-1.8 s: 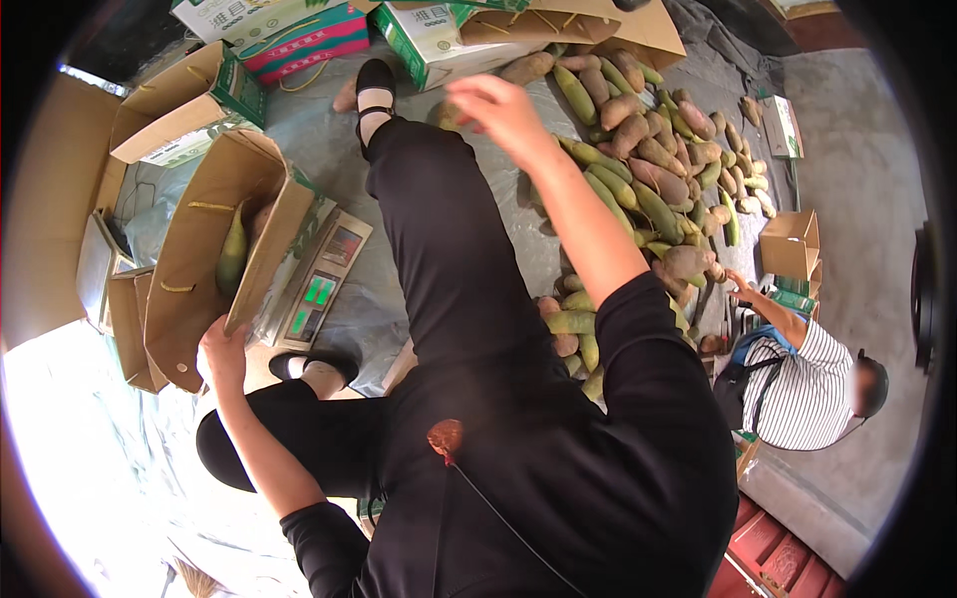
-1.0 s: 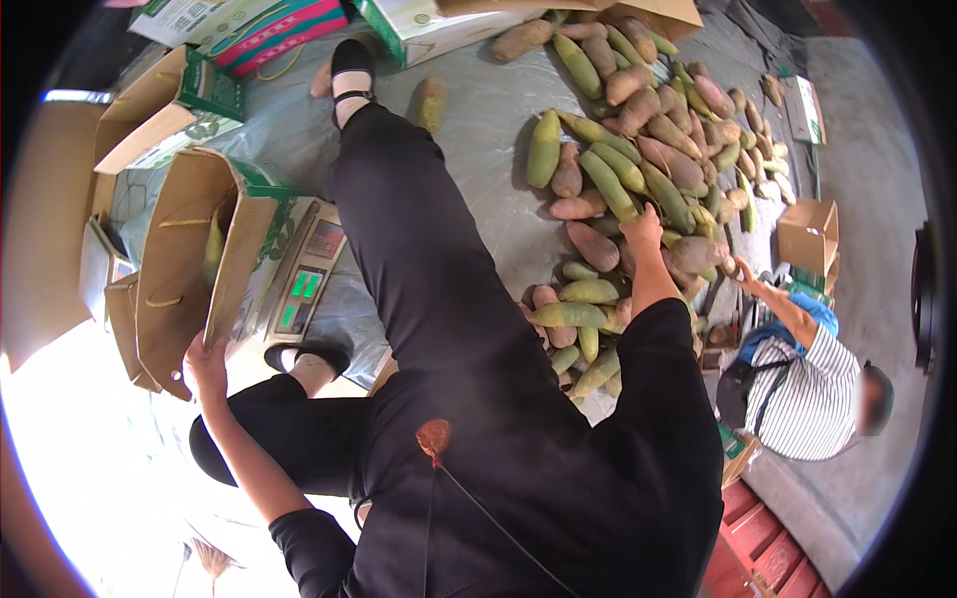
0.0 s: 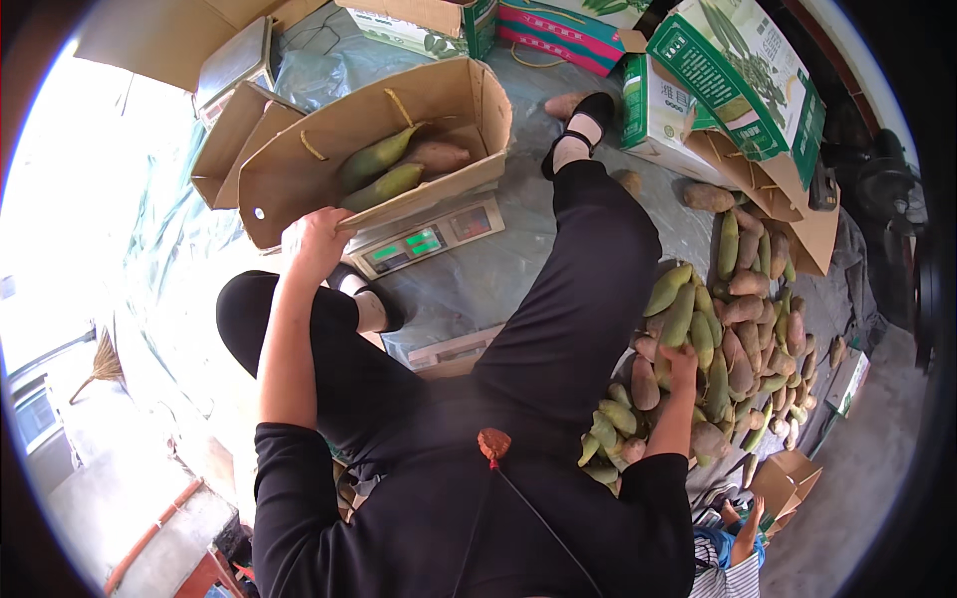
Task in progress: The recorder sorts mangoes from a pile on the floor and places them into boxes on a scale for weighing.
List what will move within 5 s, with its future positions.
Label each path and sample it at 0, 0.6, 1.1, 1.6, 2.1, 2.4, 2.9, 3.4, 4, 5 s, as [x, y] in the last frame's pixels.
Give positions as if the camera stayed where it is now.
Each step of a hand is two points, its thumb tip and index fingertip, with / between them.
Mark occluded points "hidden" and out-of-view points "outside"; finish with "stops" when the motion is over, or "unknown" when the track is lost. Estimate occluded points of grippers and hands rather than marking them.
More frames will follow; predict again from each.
open gift box with yellow rope handles: [381, 149] [367, 172] [380, 159] [382, 166] [379, 156] [386, 158] [379, 157] [361, 170] [376, 157] [377, 158]
thick green radish: [677, 315] [438, 104] [398, 141] [370, 171] [349, 195] stops
green radish with long root: [600, 422] [600, 422] [600, 422] [600, 422] [586, 430] [619, 389] [676, 163] [405, 145] [435, 128] [435, 128]
left hand: [349, 232]/[351, 219] [351, 232]/[350, 216] [344, 224]/[341, 211] [333, 221]/[332, 205] [347, 230]/[340, 212] [354, 229]/[352, 209] [352, 227]/[351, 210] [354, 229]/[353, 209] [340, 225]/[333, 203] [335, 224]/[330, 207]
right hand: [664, 348]/[671, 342] [509, 142]/[504, 83] [656, 210]/[670, 182] [595, 417]/[604, 390] [581, 419]/[586, 395] [613, 387]/[636, 369] [673, 173]/[717, 135] [428, 130]/[431, 70] [661, 303]/[665, 295] [602, 410]/[601, 397]

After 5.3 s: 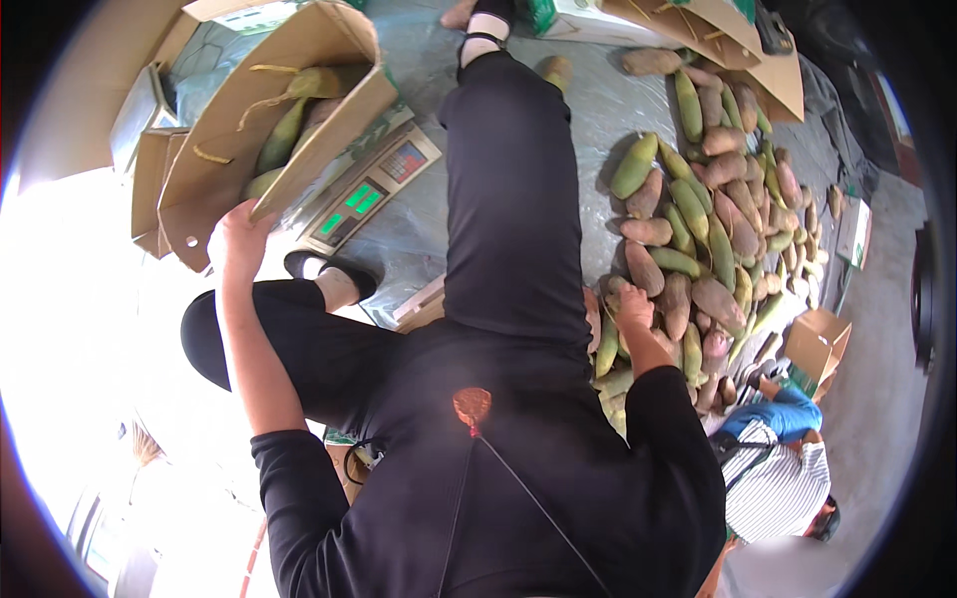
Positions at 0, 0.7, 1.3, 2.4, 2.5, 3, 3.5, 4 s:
open gift box with yellow rope handles: [277, 132] [278, 137] [237, 153] [279, 135] stops
slender green radish: [621, 306] [579, 18] hidden [308, 122] stops
long pinkish-brown radish: [646, 230] [646, 230] [646, 230] [648, 232] [646, 232] [649, 235] [650, 190] outside
left hand: [272, 217]/[262, 205] [278, 214]/[273, 196] [277, 216]/[266, 200] [252, 223]/[242, 203] [252, 226]/[242, 206] [262, 224]/[250, 205] [273, 224]/[265, 212] [275, 220]/[266, 214]
right hand: [621, 305]/[619, 292] [601, 24]/outside [258, 155]/[252, 122] [623, 225]/[619, 231] [634, 220]/[624, 225] [652, 226]/[637, 224] [652, 203]/[644, 204] outside/[504, 4]

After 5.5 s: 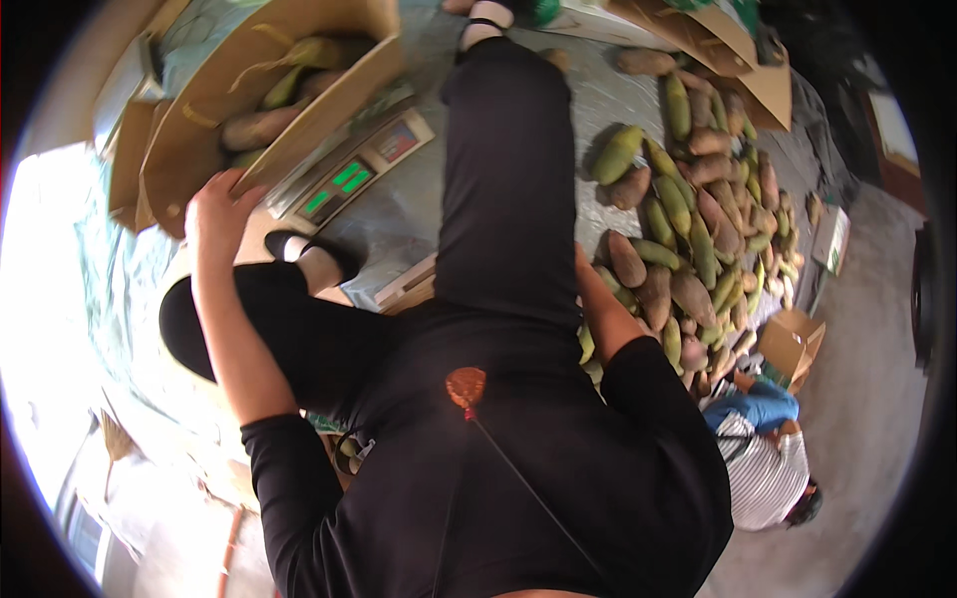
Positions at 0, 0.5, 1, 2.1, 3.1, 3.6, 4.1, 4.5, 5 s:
open gift box with yellow rope handles: [277, 108] [250, 120] [265, 111] [259, 114] [255, 112] [245, 115] [238, 117] [241, 117] [235, 123]
short pinkish-brown radish: [630, 187] [630, 187] [630, 187] [620, 185] [592, 130] [336, 6] [341, 63] stops
left hand: [258, 188]/[242, 174] [229, 210]/[217, 195] [248, 199]/[235, 183] [245, 206]/[233, 190] [256, 209]/[247, 194] [252, 205]/[248, 192] [252, 203]/[246, 185] [229, 178]/[215, 163] [113, 228]/[105, 220]
right hand: [552, 242]/[542, 247] [518, 235]/[516, 236] [542, 225]/[540, 223] [612, 189]/[633, 200] [591, 147]/[594, 145] [368, 24]/outside [342, 5]/outside outside [356, 10]/outside

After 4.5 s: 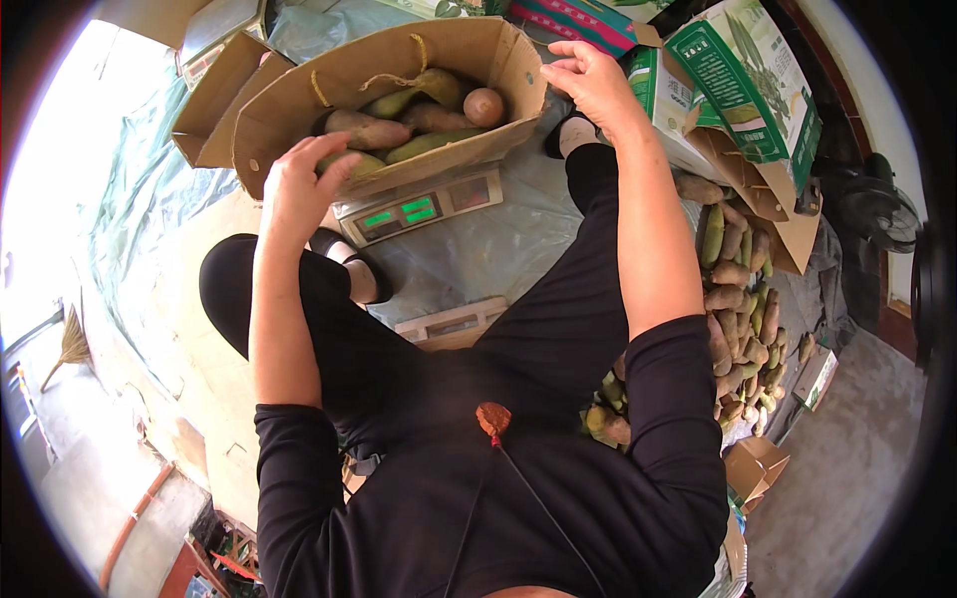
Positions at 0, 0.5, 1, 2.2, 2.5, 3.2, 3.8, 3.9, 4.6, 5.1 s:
open gift box with yellow rope handles: [392, 111] [381, 113] [372, 111] [238, 353] [286, 367] [245, 368] [260, 398] [267, 407] [222, 444] [222, 444]
left hand: [356, 160]/[345, 138] [210, 136]/[200, 122] [249, 145]/[255, 141] [209, 404]/[216, 405] [247, 425]/[245, 426] [295, 286]/[284, 277] [311, 372]/[296, 347] [314, 392]/[301, 366] [223, 173]/[224, 156] [376, 137]/[382, 113]
right hand: [544, 69]/[551, 48] [524, 69]/[530, 57] [514, 62]/[527, 53] [230, 334]/[242, 283] [226, 309]/[216, 281] [512, 140]/[517, 127] [468, 151]/[474, 130] [465, 143]/[471, 122] [735, 115]/[738, 117] [747, 144]/[759, 155]

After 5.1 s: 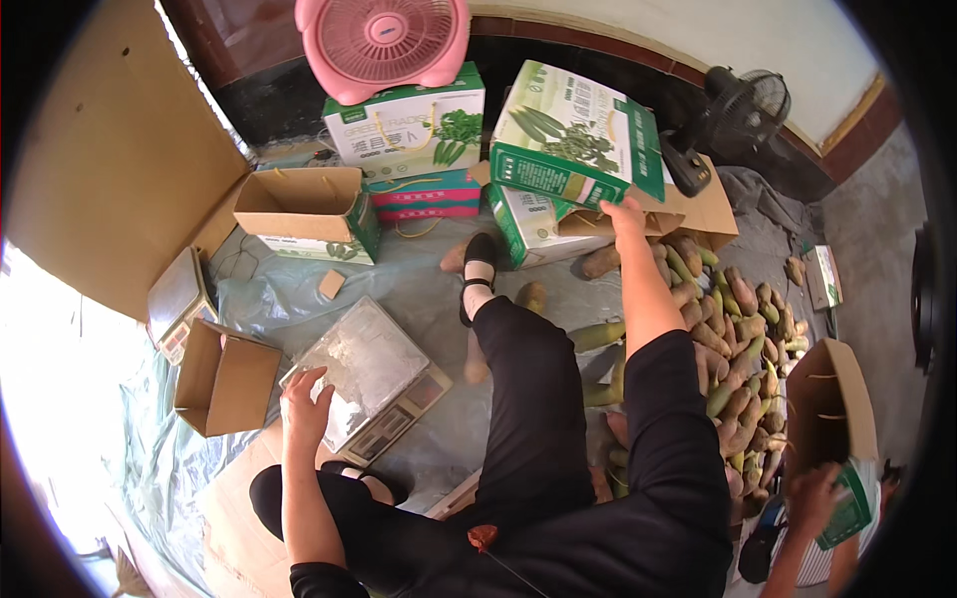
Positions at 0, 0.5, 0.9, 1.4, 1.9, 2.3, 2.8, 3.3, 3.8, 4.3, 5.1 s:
green and white gift box: [573, 138] [551, 142] [430, 244] [330, 312] [331, 328] [334, 349] [334, 353] [329, 362] [327, 356] [325, 356] [320, 364]
large pinkish-brown radish: hidden [422, 476] [422, 476] [422, 476] [422, 476] [422, 476] [422, 476] [422, 476] [443, 478] [440, 462] [432, 460]
left hand: [326, 390]/[322, 372] [319, 397]/[312, 380] [310, 391]/[300, 370] [248, 396]/[254, 381] [277, 398]/[252, 378] [290, 396]/[255, 365] [334, 410]/[304, 367] [350, 431]/[339, 386] [328, 397]/[325, 400] [335, 425]/[334, 410] [318, 437]/[327, 425]
right hand: [601, 199]/[620, 194] [593, 149]/[601, 150] [475, 166]/[480, 159] [278, 379]/[278, 347] [389, 333]/[382, 332] [381, 369]/[381, 376] [372, 362]/[364, 357] [413, 461]/[410, 459] [431, 481]/[426, 478] [449, 486]/[440, 482] [452, 461]/[421, 452]

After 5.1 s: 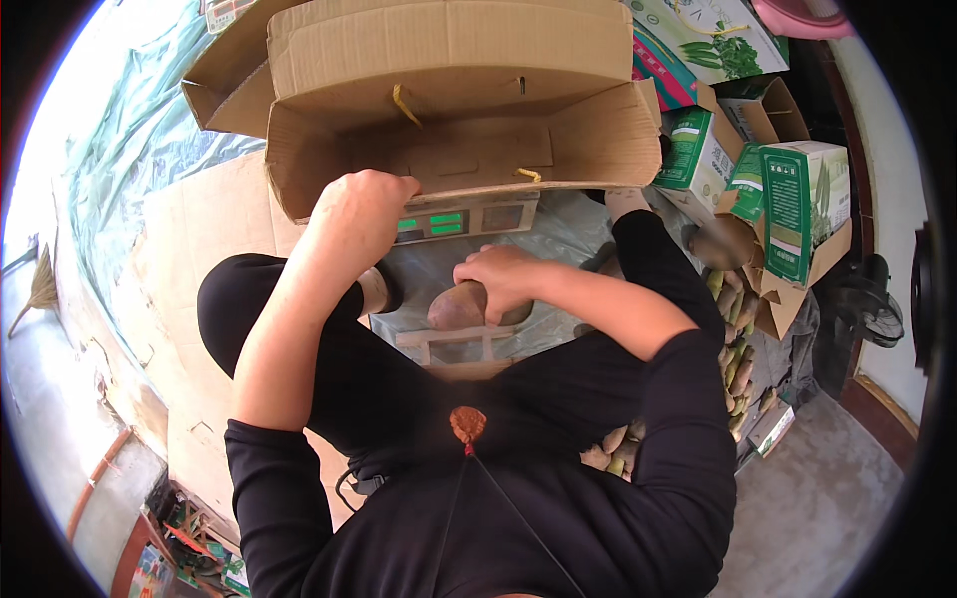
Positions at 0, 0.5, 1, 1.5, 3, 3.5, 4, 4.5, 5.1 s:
green and white gift box: [461, 120] [418, 126] [449, 131] [460, 131] [461, 121] [424, 106] [446, 120] [454, 137] [449, 129]
large pinkish-brown radish: [476, 305] [500, 99] [494, 175] [503, 156] stops
tan-brown radish: hidden hidden hidden hidden [662, 228] [476, 111] [365, 158] [397, 163] [397, 163]
left hand: [382, 210]/[403, 199] [375, 211]/[389, 202] [370, 217]/[397, 204] [373, 213]/[389, 198] [379, 220]/[391, 206] [381, 218]/[402, 206] [383, 225]/[404, 219] [377, 220]/[396, 214] [376, 235]/[398, 222]
right hand: [497, 321]/[467, 287] [537, 146]/[513, 54] [518, 182]/[501, 151] [649, 69]/[638, 40] [648, 236]/[669, 224] [478, 158]/[475, 70] [367, 167]/[391, 143] [469, 307]/[456, 282] [487, 309]/[489, 294]

